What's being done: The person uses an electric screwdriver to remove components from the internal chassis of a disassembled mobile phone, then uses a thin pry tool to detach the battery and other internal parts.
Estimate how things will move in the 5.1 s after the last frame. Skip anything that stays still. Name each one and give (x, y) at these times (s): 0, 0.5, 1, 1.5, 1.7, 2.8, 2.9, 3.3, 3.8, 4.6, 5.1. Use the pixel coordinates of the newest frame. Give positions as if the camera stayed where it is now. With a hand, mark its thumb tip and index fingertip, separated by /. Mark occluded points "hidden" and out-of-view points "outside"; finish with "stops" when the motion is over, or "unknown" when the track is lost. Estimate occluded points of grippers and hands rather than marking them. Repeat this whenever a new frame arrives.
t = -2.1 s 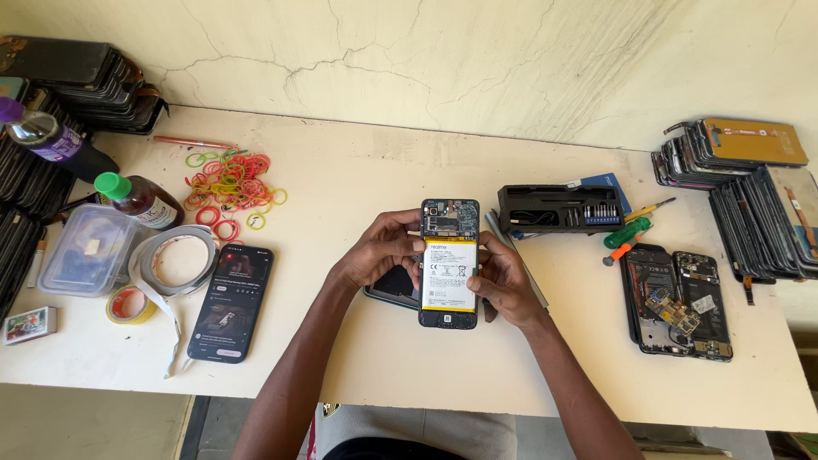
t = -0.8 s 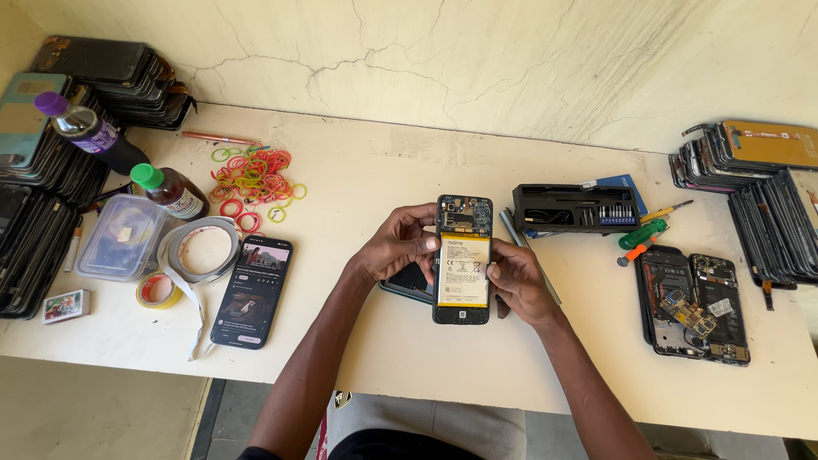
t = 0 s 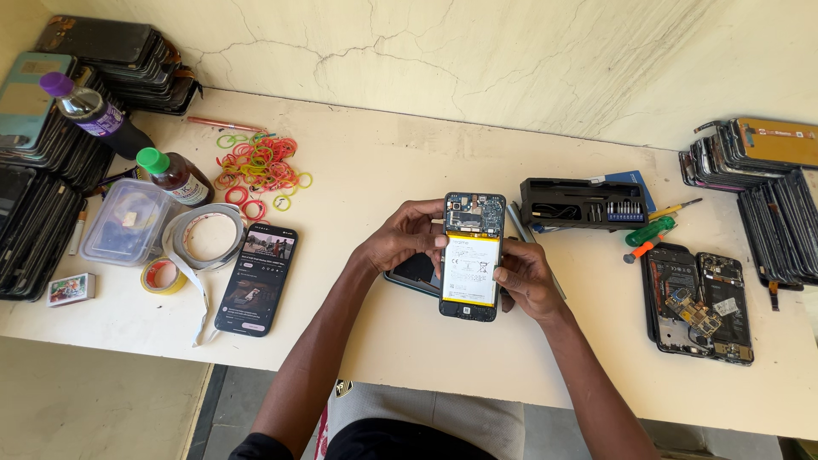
left hand: (445, 243)/(469, 209) (447, 253)/(471, 220) (445, 246)/(469, 216) (443, 232)/(465, 213) (443, 231)/(463, 211) (471, 259)/(470, 244) (471, 261)/(471, 248) (470, 266)/(475, 247) (469, 266)/(476, 247) (467, 263)/(470, 245) (462, 259)/(469, 238)
right hand: (497, 271)/(480, 248) (499, 271)/(481, 253) (493, 272)/(477, 255) (498, 275)/(476, 256) (494, 275)/(474, 256) (488, 241)/(496, 231) (487, 242)/(495, 232) (488, 243)/(493, 235) (491, 245)/(501, 242) (496, 238)/(513, 230) (500, 237)/(508, 230)

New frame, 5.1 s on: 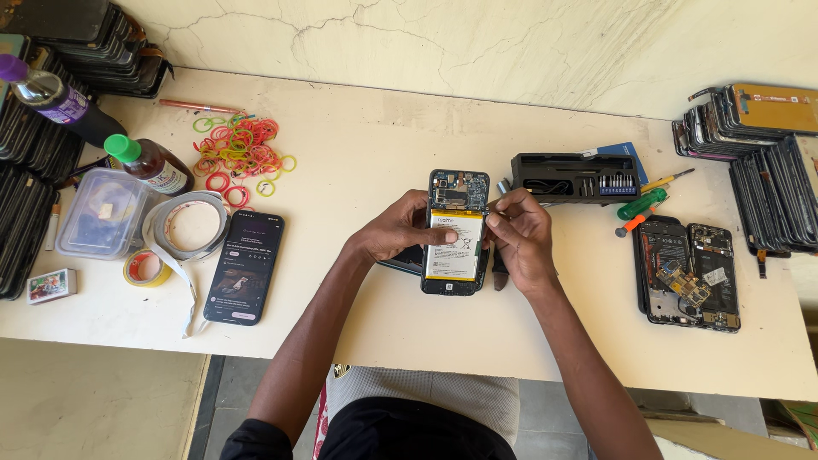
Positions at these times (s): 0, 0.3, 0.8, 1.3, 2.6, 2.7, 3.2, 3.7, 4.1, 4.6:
opened phone chassis with white and yellow battery: (455, 233) (458, 234) (462, 236) (461, 237) (578, 205) (578, 203) (504, 196) (431, 209) (441, 210) (446, 215)
black-handled flat pry tool: (500, 267) (500, 267) (500, 267) (500, 267) (500, 267) (500, 267) (500, 267) (509, 250) (548, 169) (512, 188)
green-handled screwdriver: (642, 203) (642, 203) (642, 203) (642, 203) (618, 212) (625, 212) (650, 205) stops
small orange screwdriver: (633, 224) (633, 224) (633, 224) (633, 224) (601, 221) (605, 221) (631, 212) stops
left hand: (453, 241)/(459, 219) (457, 243)/(462, 222) (464, 251)/(471, 226) (464, 249)/(473, 223) (604, 194)/(605, 189) (606, 192)/(607, 190) (535, 178)/(533, 177) (452, 192)/(456, 183) (456, 203)/(464, 184) (460, 209)/(469, 181)
right hand: (491, 218)/(500, 210) (483, 224)/(490, 212) (473, 223)/(477, 217) (473, 223)/(477, 216) (652, 225)/(635, 205) (657, 232)/(644, 213) (522, 264)/(535, 274) (507, 253)/(514, 226) (526, 178)/(537, 170) (478, 192)/(497, 178)

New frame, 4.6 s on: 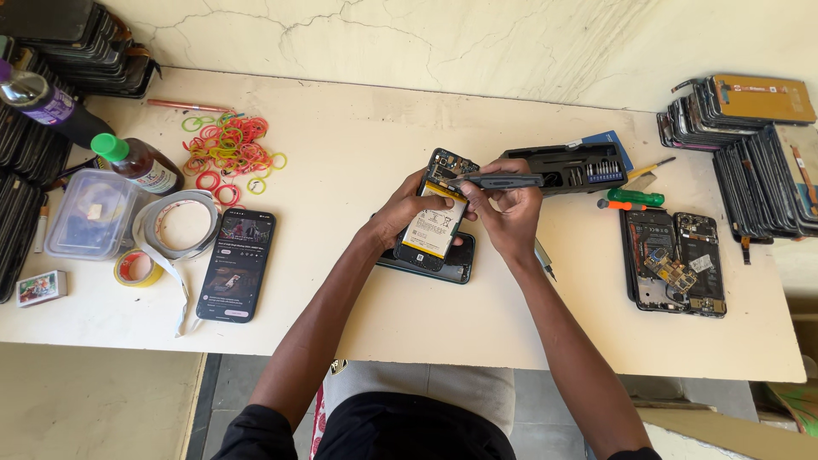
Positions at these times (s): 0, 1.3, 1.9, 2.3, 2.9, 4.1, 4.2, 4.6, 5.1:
opened phone chassis with white and yellow battery: (436, 211) (436, 213) (435, 213) (436, 214) (436, 211) (437, 213) (433, 217) (436, 218) (419, 169)
black-handled flat pry tool: (498, 181) (498, 177) (497, 178) (497, 177) (498, 177) (534, 168) (540, 169) (539, 166) (491, 190)
left hand: (449, 205)/(458, 177) (455, 203)/(449, 178) (455, 203)/(456, 180) (457, 205)/(458, 182) (453, 205)/(449, 179) (441, 192)/(465, 162) (440, 208)/(454, 176) (442, 199)/(450, 164) (400, 155)/(380, 112)
right hand: (466, 187)/(485, 172) (467, 184)/(480, 175) (467, 188)/(478, 177) (467, 188)/(478, 178) (469, 191)/(480, 175) (521, 169)/(511, 171) (523, 167)/(515, 169) (533, 164)/(523, 161) (464, 201)/(460, 184)

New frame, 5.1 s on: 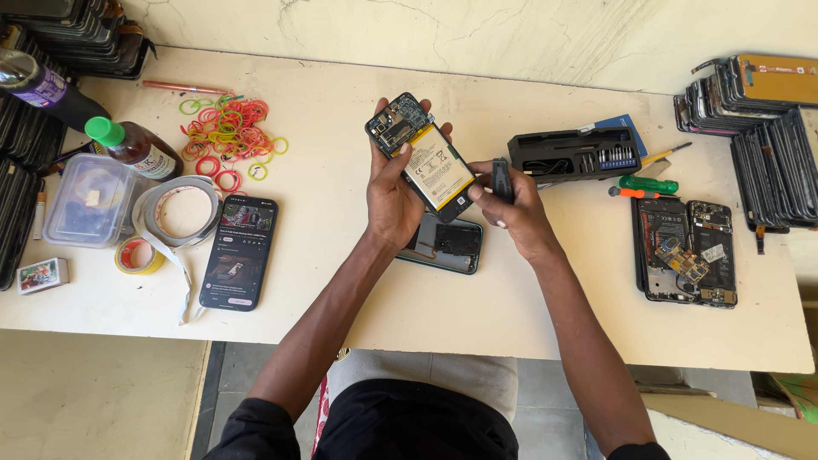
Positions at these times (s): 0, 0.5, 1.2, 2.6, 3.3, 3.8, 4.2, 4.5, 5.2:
opened phone chassis with white and yellow battery: (426, 158) (442, 239) (433, 217) (416, 223) stops
black-handled flat pry tool: (502, 183) (512, 185) (501, 218) (490, 230) stops
silver electric screwdriver: (515, 194) (515, 194) (515, 194) (549, 172) stops
left hand: (406, 145)/(385, 98) (457, 176)/(500, 192) (446, 154)/(472, 164) (424, 146)/(467, 175) (426, 151)/(469, 179) stops
right hand: (473, 193)/(468, 175) (487, 198)/(482, 187) (493, 225)/(499, 218) (518, 170)/(529, 156) (513, 175)/(524, 164) stops

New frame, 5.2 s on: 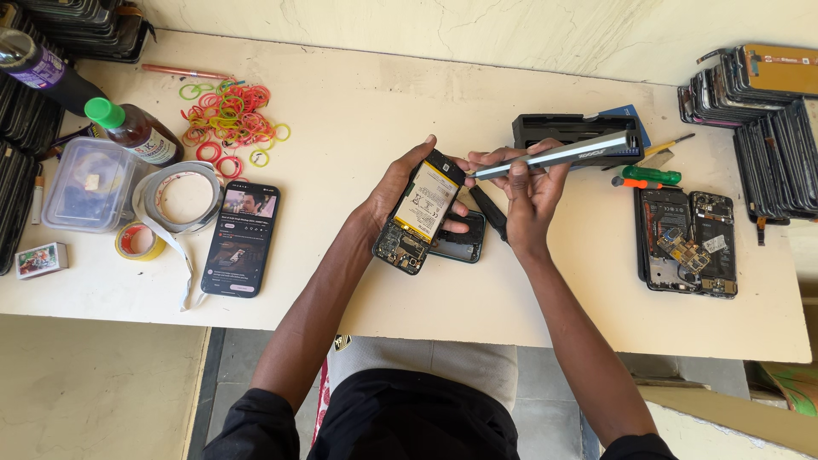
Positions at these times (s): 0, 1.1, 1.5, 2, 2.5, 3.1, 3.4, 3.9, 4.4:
left hand: (431, 136)/(469, 167) (429, 135)/(467, 166) (429, 136)/(466, 167) (429, 137)/(467, 167) (430, 137)/(470, 169) (442, 145)/(470, 177) stops

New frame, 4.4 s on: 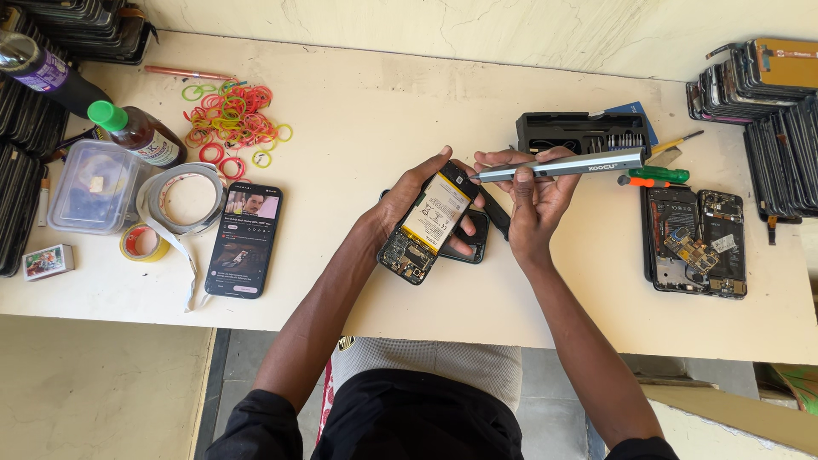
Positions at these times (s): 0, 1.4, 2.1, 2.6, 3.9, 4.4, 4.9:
left hand: (446, 148)/(474, 180) (446, 150)/(475, 183) (447, 151)/(475, 184) (446, 151)/(474, 183) (458, 154)/(486, 190) (457, 156)/(485, 191) (459, 160)/(486, 197)

